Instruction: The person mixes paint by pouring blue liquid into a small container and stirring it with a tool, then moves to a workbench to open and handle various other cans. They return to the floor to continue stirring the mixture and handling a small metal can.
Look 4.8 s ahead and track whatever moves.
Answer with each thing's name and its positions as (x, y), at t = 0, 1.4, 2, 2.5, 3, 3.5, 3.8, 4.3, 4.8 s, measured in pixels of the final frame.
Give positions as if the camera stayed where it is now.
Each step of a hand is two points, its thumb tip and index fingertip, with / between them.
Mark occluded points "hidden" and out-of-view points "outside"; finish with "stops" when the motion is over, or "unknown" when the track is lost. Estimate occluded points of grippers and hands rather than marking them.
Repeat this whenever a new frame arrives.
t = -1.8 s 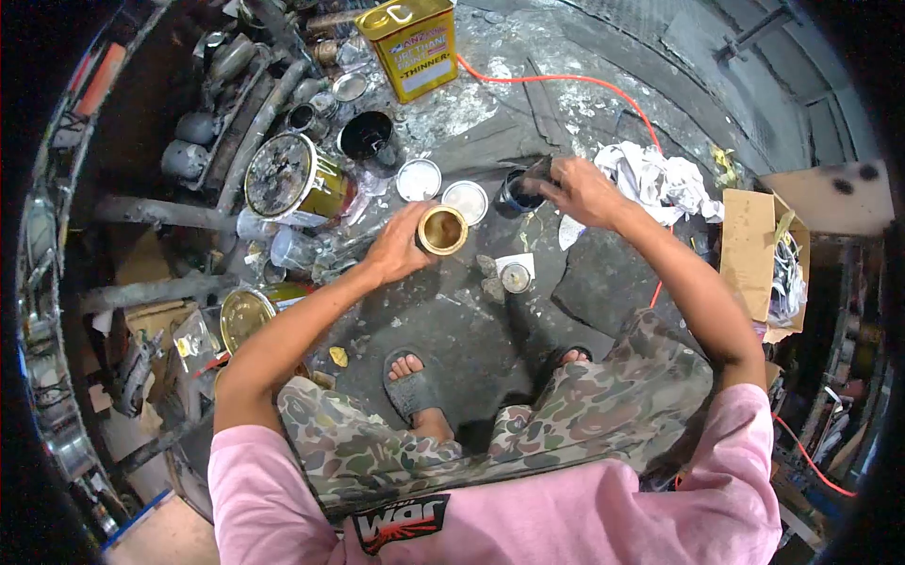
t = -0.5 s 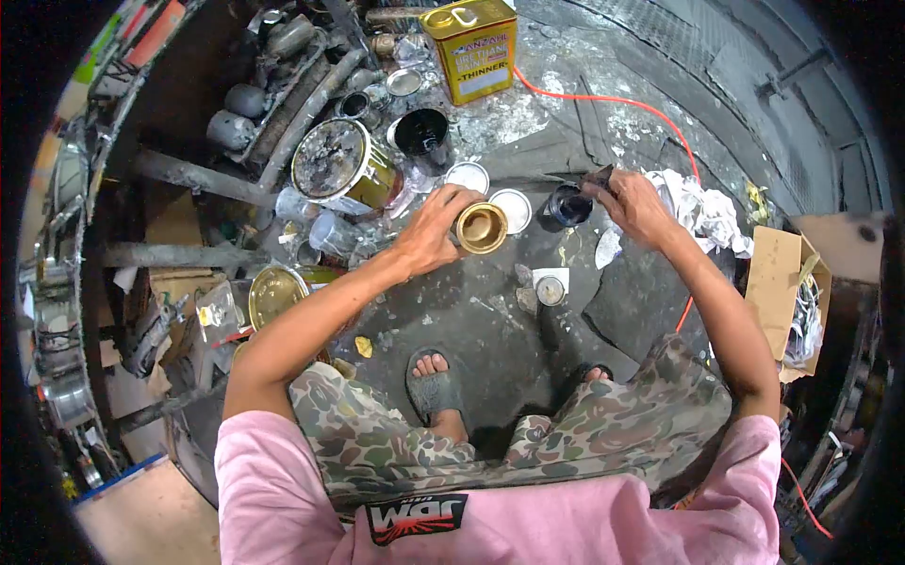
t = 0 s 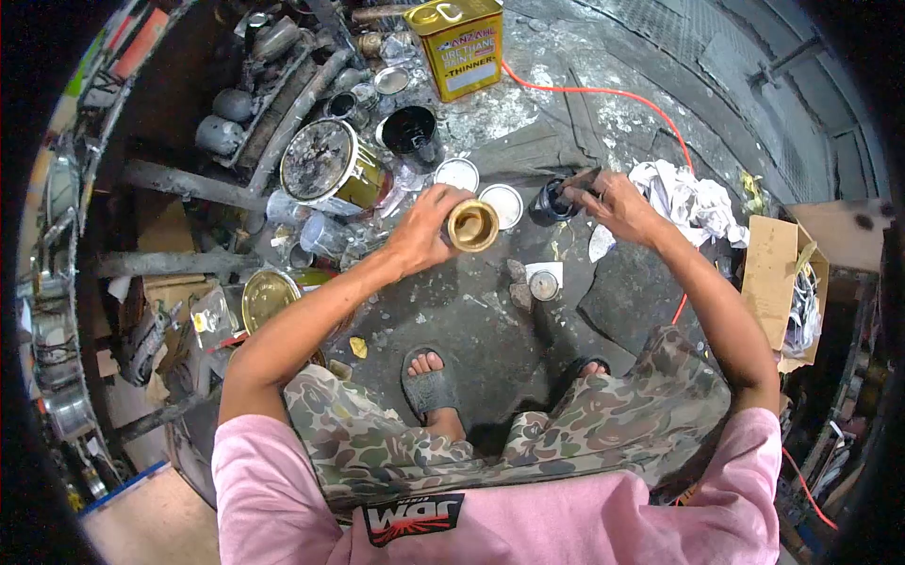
small open gold metal can: (471, 226) (478, 204) (523, 172) (549, 171) (518, 150) (503, 190) (481, 218) (455, 236) (459, 242)
long flat paint-stained stirring stick: (578, 184) (637, 161) (627, 168) (632, 170) (622, 178) (606, 172) (609, 175) stops
left hand: (461, 240)/(469, 194) (477, 229)/(480, 179) (503, 185)/(532, 138) (522, 184)/(558, 138) (537, 184)/(521, 133) (513, 220)/(503, 171) (492, 246)/(485, 199) (465, 263)/(463, 222) (463, 262)/(456, 217)
right hand: (576, 192)/(584, 190) (679, 141)/(660, 146) (643, 155)/(642, 175) (647, 157)/(641, 174) (628, 172)/(629, 183) (604, 184)/(615, 187) (650, 186)/(647, 173) (660, 239)/(663, 235) (658, 240)/(663, 237)

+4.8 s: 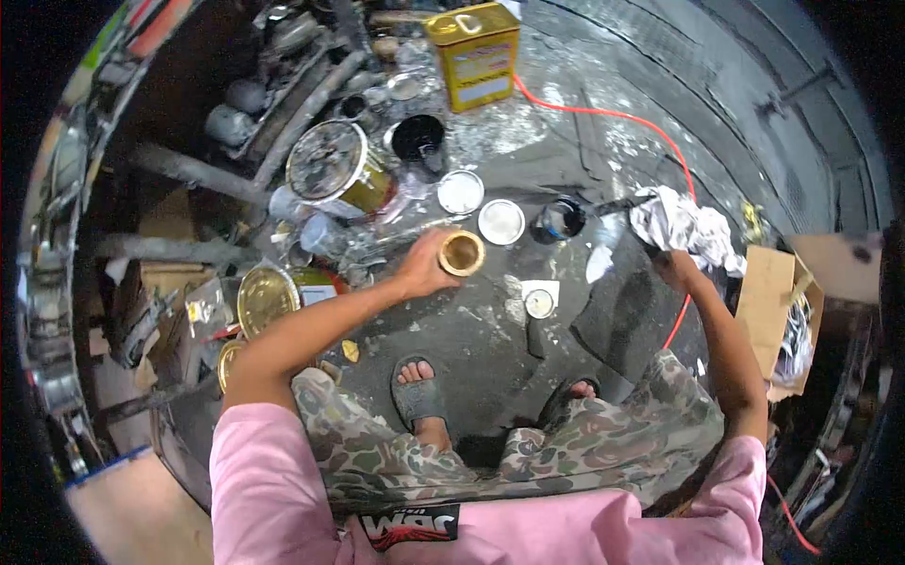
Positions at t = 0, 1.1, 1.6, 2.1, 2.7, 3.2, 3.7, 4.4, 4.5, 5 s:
small open gold metal can: (460, 254) (483, 231) (478, 217) (481, 206) (474, 193) (480, 191) (495, 188) (552, 187) (556, 187) (565, 186)
left hand: (461, 274)/(459, 229) (477, 262)/(469, 210) (477, 250)/(475, 201) (477, 236)/(466, 180) (477, 226)/(466, 167) (485, 225)/(473, 165) (491, 209)/(499, 156) (528, 202)/(566, 156) (532, 200)/(571, 157) (542, 196)/(584, 158)

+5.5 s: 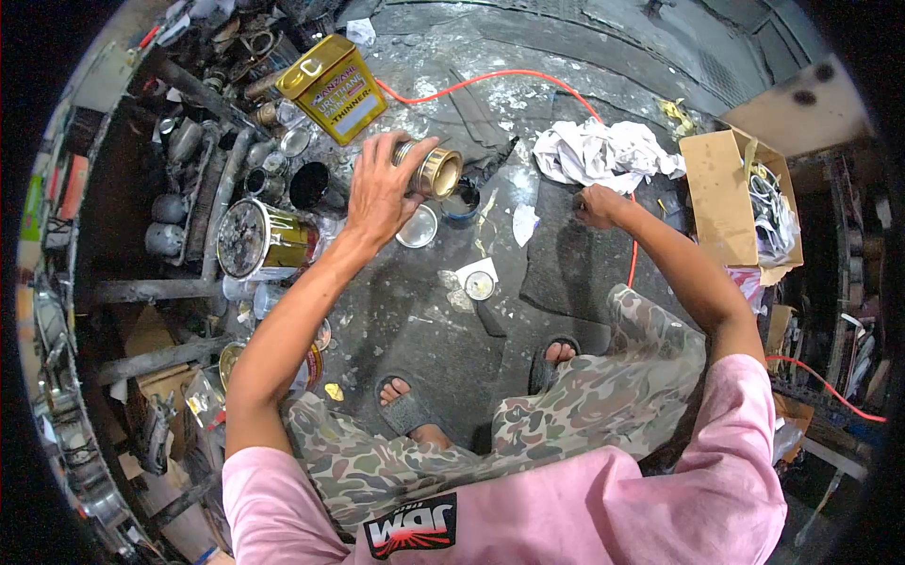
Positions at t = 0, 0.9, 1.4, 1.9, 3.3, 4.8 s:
long flat paint-stained stirring stick: (499, 158) (499, 158) (488, 163) (484, 166) (472, 174) (506, 157)
left hand: (417, 190)/(436, 137) (419, 192)/(430, 137) (424, 203)/(409, 152) stops
right hand: (578, 211)/(584, 203) (545, 192)/(553, 178) (478, 165)/(498, 169) (473, 166)/(494, 173) (461, 182)/(477, 177) (524, 122)/(523, 140)

